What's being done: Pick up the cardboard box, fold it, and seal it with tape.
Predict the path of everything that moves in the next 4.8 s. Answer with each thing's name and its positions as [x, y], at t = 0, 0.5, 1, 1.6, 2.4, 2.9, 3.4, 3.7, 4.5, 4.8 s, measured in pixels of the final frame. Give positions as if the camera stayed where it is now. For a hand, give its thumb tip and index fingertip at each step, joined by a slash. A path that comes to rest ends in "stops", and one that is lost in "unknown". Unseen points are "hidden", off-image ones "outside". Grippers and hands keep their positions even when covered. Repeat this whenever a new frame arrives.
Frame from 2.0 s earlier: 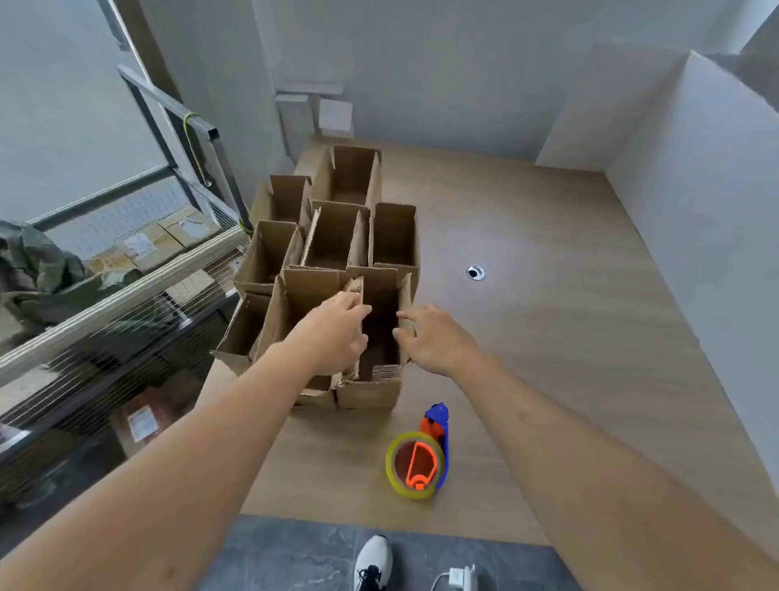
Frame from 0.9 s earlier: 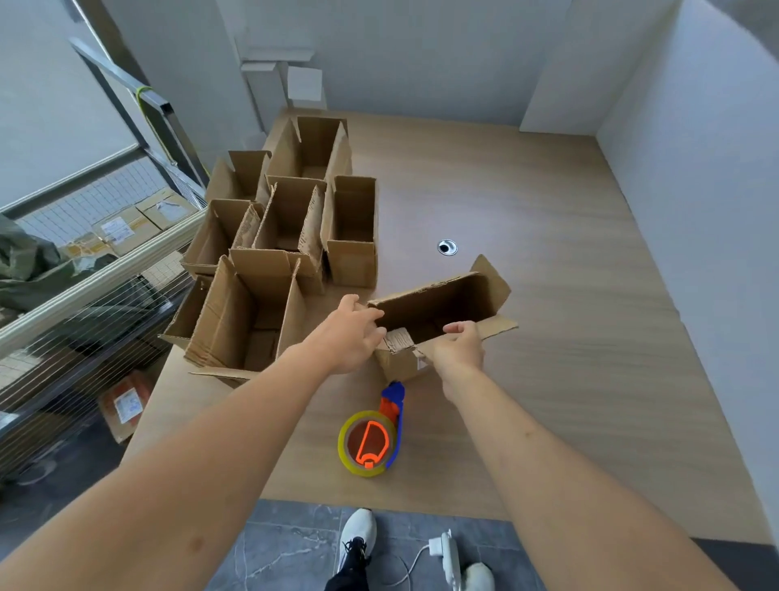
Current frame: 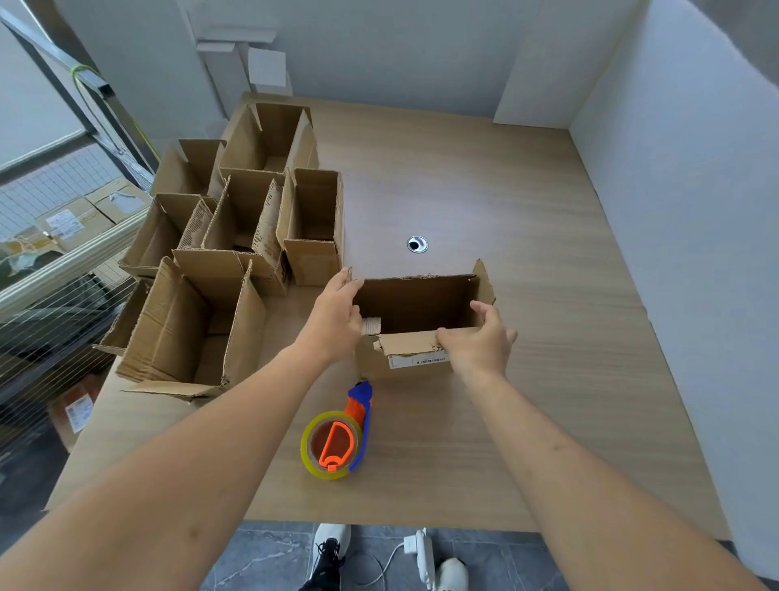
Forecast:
small brown cardboard box: [420, 323] [427, 333] [412, 324] [435, 320] [433, 329] [429, 327] [427, 335] [420, 335] [398, 344] [397, 347]
blue and orange tape dispenser: [340, 434] [340, 434] [353, 410] [317, 410] [326, 430] [326, 430] [326, 430] [326, 430] [309, 406] [303, 386]
left hand: [351, 308]/[356, 277] [386, 342]/[352, 288] [374, 446]/[353, 404] [337, 439]/[295, 374] [392, 323]/[393, 292] [419, 326]/[401, 303] [409, 333]/[386, 299] [405, 329]/[386, 302] [333, 430]/[299, 389] [322, 413]/[281, 363]
right hand: [437, 334]/[470, 301] [456, 329]/[482, 322] [441, 335]/[467, 324] [451, 346]/[466, 342] [466, 354]/[486, 304] [472, 317]/[478, 281] [466, 304]/[471, 301] [438, 334]/[444, 305] [423, 343]/[425, 317] [422, 348]/[424, 319]

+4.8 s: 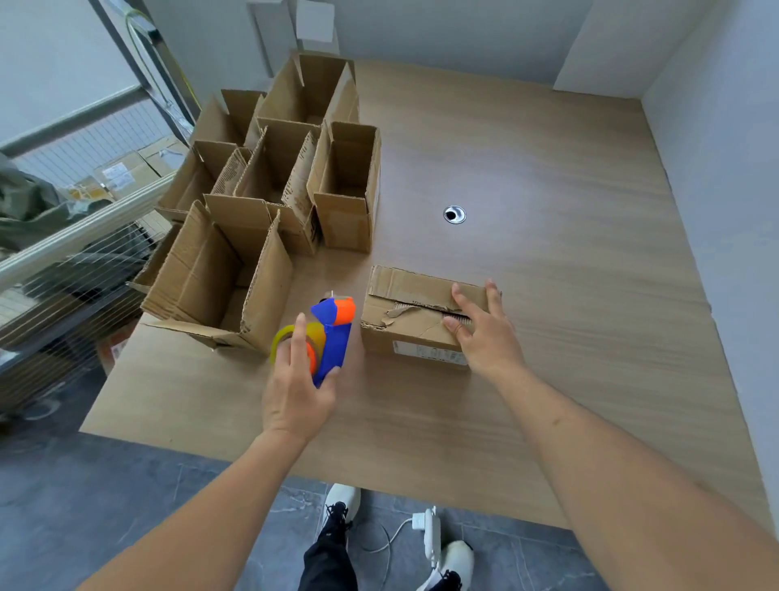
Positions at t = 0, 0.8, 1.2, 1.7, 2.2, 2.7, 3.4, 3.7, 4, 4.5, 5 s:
small brown cardboard box: [421, 316] [433, 340] [430, 339] [434, 338] [434, 338] [434, 338] [434, 338] [434, 338] [434, 338] [421, 331] [420, 329]
blue and orange tape dispenser: [319, 340] [407, 317] [407, 317] [408, 318] [410, 317] [415, 316] [412, 317] [412, 318] [411, 318] [423, 319] [374, 303]
left hand: [337, 371]/[299, 315] [382, 347]/[409, 291] [382, 348]/[410, 291] [412, 349]/[409, 294] [411, 340]/[408, 287] [415, 339]/[411, 289] [407, 340]/[412, 280] [408, 341]/[412, 285] [410, 341]/[412, 283] [435, 311]/[460, 265] [385, 290]/[414, 288]
right hand: [447, 316]/[453, 287] [472, 330]/[471, 298] [455, 325]/[447, 314] [461, 317]/[456, 321] [512, 326]/[504, 330] [497, 324]/[510, 332] [506, 332]/[508, 337] [498, 325]/[500, 326] [509, 324]/[504, 310] [479, 322]/[484, 294] [472, 321]/[481, 291]

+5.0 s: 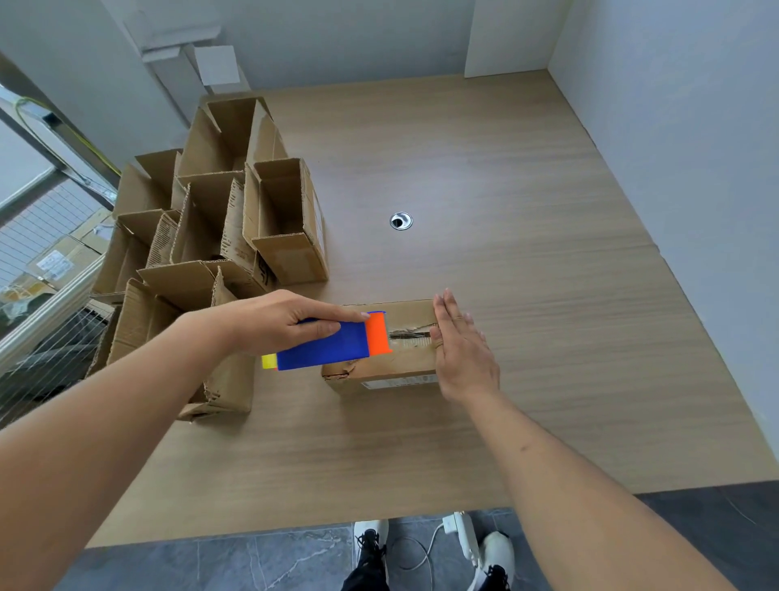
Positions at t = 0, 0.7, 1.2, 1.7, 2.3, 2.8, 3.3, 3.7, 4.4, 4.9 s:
blue and orange tape dispenser: [329, 342] [320, 349] [279, 389] [269, 415] [260, 428] [265, 462] [272, 427] [283, 425] [333, 426] [312, 424]
left hand: [339, 324]/[368, 314] [331, 325]/[357, 319] [286, 362]/[313, 352] [270, 389]/[296, 375] [259, 407]/[284, 389] [271, 425]/[292, 412] [275, 416]/[281, 372] [278, 427]/[286, 377] [324, 430]/[352, 387] [309, 409]/[336, 374]
right hand: [437, 326]/[439, 295] [410, 326]/[420, 292] [410, 330]/[417, 293] [411, 333]/[415, 297] [410, 335]/[413, 298] [407, 336]/[410, 298] [340, 373]/[375, 331] [389, 393]/[358, 332] [383, 382]/[382, 381] [457, 367]/[455, 374]

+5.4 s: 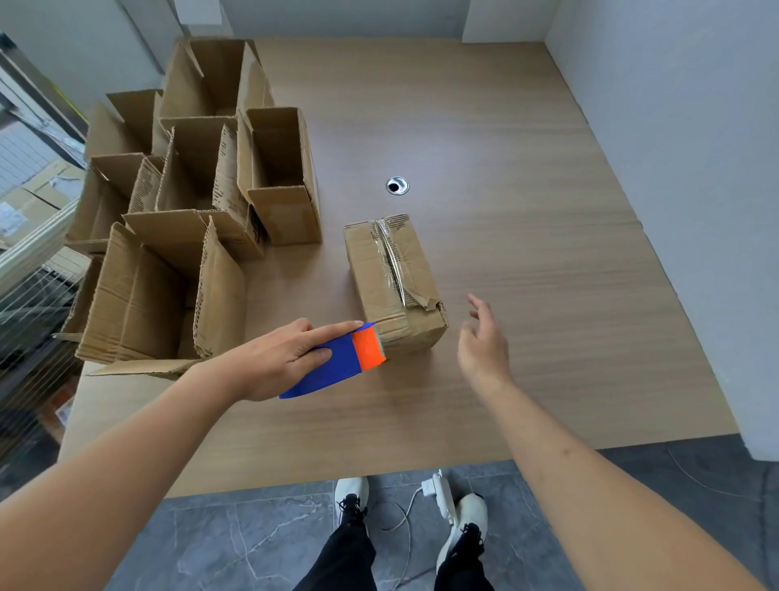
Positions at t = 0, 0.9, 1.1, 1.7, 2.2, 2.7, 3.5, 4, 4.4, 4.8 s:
small brown cardboard box: [394, 284] [394, 277] [393, 279] [416, 302] [404, 303] [393, 302] [393, 302] [393, 302] [393, 302] [399, 290]
blue and orange tape dispenser: [332, 362] [336, 370] [319, 370] [319, 332] [322, 319] [331, 343] [356, 373] [319, 382] [324, 372] [349, 368]
left hand: [333, 344]/[360, 316] [335, 348]/[355, 329] [320, 345]/[340, 329] [310, 327]/[328, 285] [306, 330]/[323, 272] [315, 353]/[342, 302] [345, 369]/[373, 322] [313, 367]/[341, 337] [321, 353]/[348, 330] [342, 349]/[368, 326]
right hand: [463, 321]/[464, 296] [408, 321]/[403, 285] [403, 321]/[402, 286] [465, 331]/[419, 297] [383, 345]/[376, 298] [384, 304]/[369, 300] [405, 330]/[401, 332] [459, 337]/[457, 341] [446, 334]/[460, 314] [406, 333]/[407, 296]

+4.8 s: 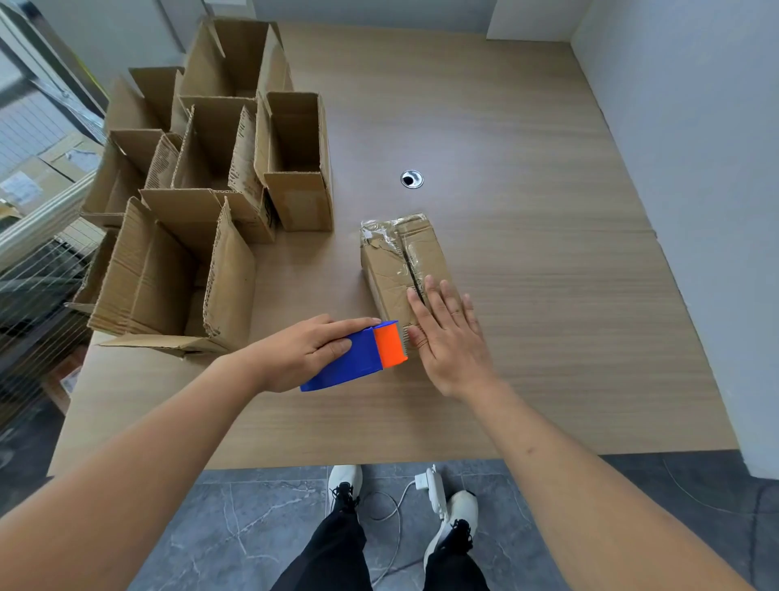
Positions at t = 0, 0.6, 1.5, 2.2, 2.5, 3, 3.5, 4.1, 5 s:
small brown cardboard box: [409, 283] [406, 280] [406, 281] [407, 280] [406, 280] [411, 278] [418, 278] [429, 282] [431, 279]
blue and orange tape dispenser: [354, 356] [324, 365] [315, 369] [320, 340] [309, 346] stops
left hand: [349, 337]/[376, 316] [321, 348]/[344, 327] [314, 347]/[330, 343] [324, 348]/[324, 313] [343, 324]/[348, 292] [422, 344]/[408, 302] [407, 347]/[409, 305] [425, 344]/[431, 307] [439, 347]/[438, 293]
right hand: [414, 326]/[416, 289] [415, 323]/[415, 286] [415, 324]/[413, 287] [391, 334]/[413, 293] [381, 363]/[412, 290] [435, 342]/[426, 281] [434, 342]/[435, 296] [450, 345]/[443, 314] [458, 348]/[480, 296]

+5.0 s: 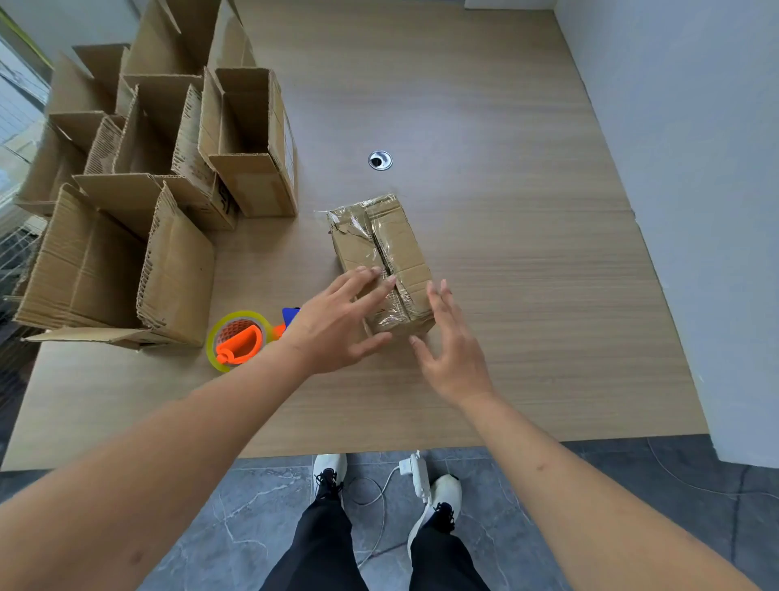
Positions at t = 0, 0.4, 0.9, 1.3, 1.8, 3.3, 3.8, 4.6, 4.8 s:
small brown cardboard box: [381, 266] [380, 263] [377, 275] [404, 280] [417, 271] [396, 253] [388, 249] [379, 252] [377, 251]
left hand: [390, 336]/[390, 279] [379, 334]/[383, 296] [362, 313]/[391, 286] [356, 305]/[371, 270] [387, 335]/[380, 278] [379, 318]/[389, 285] [385, 320]/[386, 301] [388, 316]/[401, 296] [391, 307]/[403, 296]
right hand: [412, 336]/[433, 282] [428, 320]/[410, 299] [402, 350]/[420, 289] [470, 339]/[444, 272] [408, 306]/[403, 283] [428, 311]/[419, 275] [413, 310]/[406, 284] [438, 306]/[416, 276] [392, 330]/[414, 274]

